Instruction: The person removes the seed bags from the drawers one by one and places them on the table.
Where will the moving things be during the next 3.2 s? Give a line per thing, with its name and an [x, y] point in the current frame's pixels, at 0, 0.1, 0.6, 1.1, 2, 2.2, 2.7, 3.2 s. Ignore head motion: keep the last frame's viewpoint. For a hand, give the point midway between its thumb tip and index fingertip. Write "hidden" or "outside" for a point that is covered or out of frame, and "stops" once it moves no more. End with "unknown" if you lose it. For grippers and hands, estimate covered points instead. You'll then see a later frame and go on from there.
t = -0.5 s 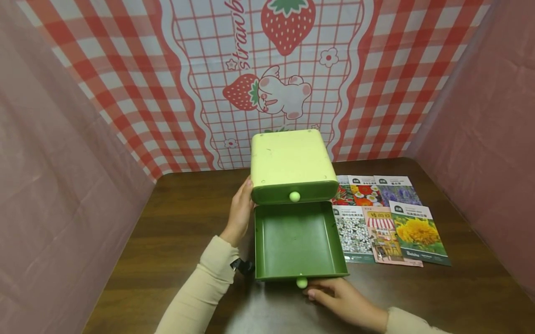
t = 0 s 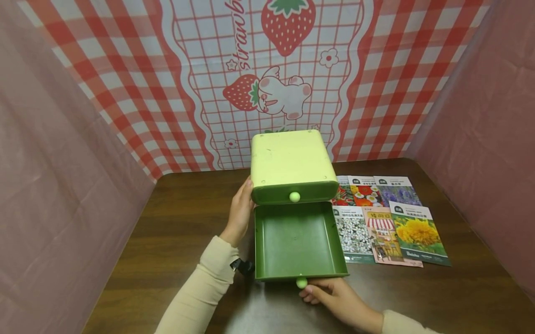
green plastic drawer with round knob: [298, 244] [298, 244] [298, 242] [299, 235] [296, 221] [295, 218] [293, 213] [293, 212]
right hand: [309, 286] [308, 286] [307, 281] [307, 263] [301, 234] [299, 228] [297, 219] [297, 217]

